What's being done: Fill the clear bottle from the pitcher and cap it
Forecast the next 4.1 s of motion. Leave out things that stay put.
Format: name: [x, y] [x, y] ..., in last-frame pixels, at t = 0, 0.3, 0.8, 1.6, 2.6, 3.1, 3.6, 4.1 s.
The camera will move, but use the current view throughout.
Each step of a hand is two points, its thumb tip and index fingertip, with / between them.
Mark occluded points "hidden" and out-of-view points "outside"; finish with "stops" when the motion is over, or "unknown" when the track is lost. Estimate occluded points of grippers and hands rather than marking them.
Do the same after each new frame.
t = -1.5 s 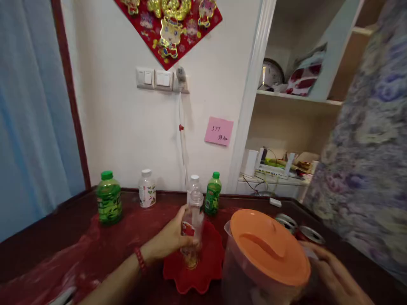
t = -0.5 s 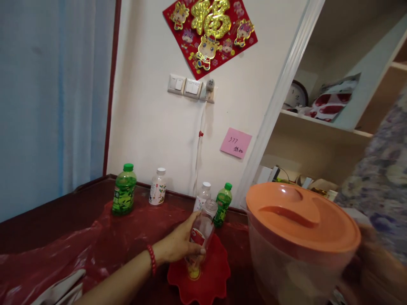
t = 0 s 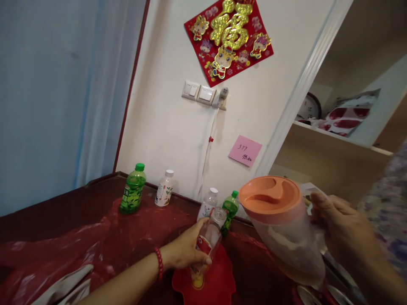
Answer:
translucent pitcher with orange lid: [284, 229] [279, 220] [274, 217] [273, 214] stops
right hand: [311, 192]/[313, 211] [295, 185]/[303, 204] [278, 182]/[294, 199] [271, 180]/[288, 194] unknown

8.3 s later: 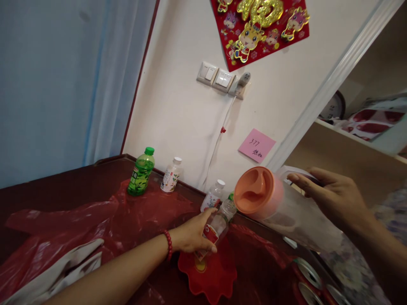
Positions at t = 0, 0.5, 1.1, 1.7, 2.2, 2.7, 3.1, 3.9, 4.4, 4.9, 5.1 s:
translucent pitcher with orange lid: hidden hidden [280, 213] [264, 224] [251, 226] [254, 230] [256, 231] [256, 237] stops
left hand: [216, 255]/[218, 209] [215, 254]/[217, 209] [215, 252]/[218, 210] [215, 246]/[219, 208] [217, 246]/[219, 209] [219, 245]/[218, 210] [221, 245]/[218, 210] [222, 250]/[220, 211] [220, 249]/[220, 211] [217, 249]/[221, 209] [215, 252]/[220, 208]

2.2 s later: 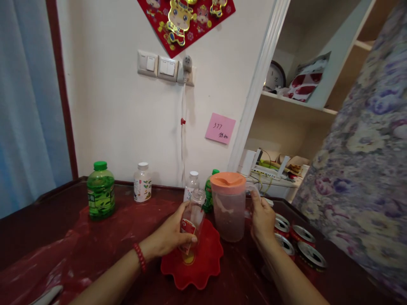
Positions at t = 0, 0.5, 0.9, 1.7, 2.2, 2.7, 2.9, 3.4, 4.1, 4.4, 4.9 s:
white bottle cap: hidden hidden hidden hidden hidden hidden [211, 187] [200, 194] stops
right hand: [254, 191]/[253, 207] [258, 202]/[255, 208] [254, 208]/[265, 198] outside unknown

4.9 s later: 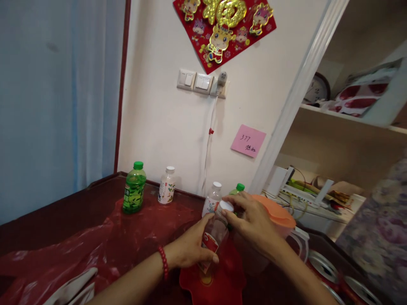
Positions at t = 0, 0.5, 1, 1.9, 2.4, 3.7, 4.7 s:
clear bottle with red label: [214, 236] [228, 237] [237, 241] [238, 242] [236, 242] [231, 209] [208, 194]
white bottle cap: [226, 207] [266, 203] [285, 207] [286, 212] [273, 209] [232, 174] [211, 173]
left hand: [220, 263]/[221, 214] [225, 260]/[221, 212] [228, 258]/[221, 209] [228, 258]/[221, 211] [228, 260]/[223, 210] [212, 213]/[202, 184] [203, 198]/[195, 180]
right hand: [226, 210]/[221, 201] [232, 207]/[221, 197] [230, 210]/[224, 199] [231, 209]/[226, 198] [229, 209]/[226, 199] [289, 198]/[281, 191] [294, 198]/[288, 189]

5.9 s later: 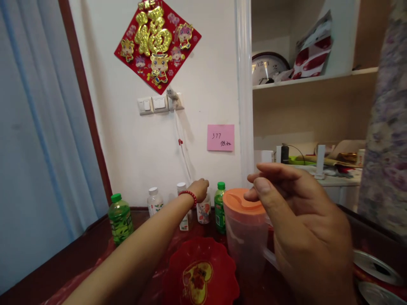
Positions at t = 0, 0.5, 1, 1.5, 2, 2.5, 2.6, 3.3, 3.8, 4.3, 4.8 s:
clear bottle with red label: [184, 216] [184, 216] [184, 216] [186, 212] [207, 213] [203, 204] stops
white-capped bottle with colorful label: [203, 208] [208, 200] [212, 193] stops
wide green bottle: [121, 221] [121, 221] [121, 221] [121, 221] [121, 221] [121, 221] [121, 221] [137, 205] [154, 189] [158, 212] [161, 214]
green bottle cap: [116, 197] [116, 197] [116, 197] [116, 197] [116, 197] [116, 197] [116, 197] [151, 186] [185, 175] [201, 214] [201, 211]
right hand: [258, 178]/[259, 167] [251, 180]/[254, 168] [254, 180]/[256, 168] [251, 183]/[253, 169] [249, 185]/[250, 171] [244, 186]/[244, 172] [243, 187]/[243, 173] [234, 189]/[237, 178] [213, 197]/[216, 187] [196, 212]/[201, 219] [201, 217]/[199, 195]

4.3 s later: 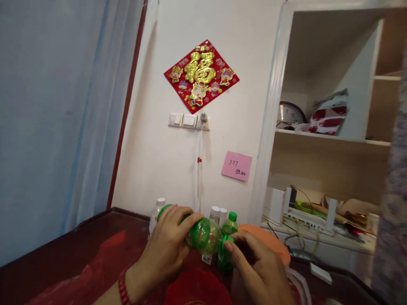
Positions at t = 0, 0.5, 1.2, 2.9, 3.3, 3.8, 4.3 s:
translucent pitcher with orange lid: [264, 254] [264, 254] [264, 254] [264, 254] [256, 276] [259, 280] hidden
wide green bottle: [196, 232] [188, 233] [198, 239] [206, 276] [203, 278] [200, 281] [199, 279]
green bottle cap: [228, 245] [221, 240] [236, 240] hidden hidden hidden hidden
left hand: [182, 240]/[205, 219] [183, 242]/[204, 219] [203, 264]/[206, 230] [213, 293]/[215, 255] [211, 295]/[215, 257] [211, 303]/[215, 258] outside/[214, 261]
right hand: [228, 242]/[226, 250] [227, 248]/[227, 223] [238, 244]/[236, 232] outside/[280, 302] [287, 285]/[284, 279] [289, 269]/[284, 271] unknown

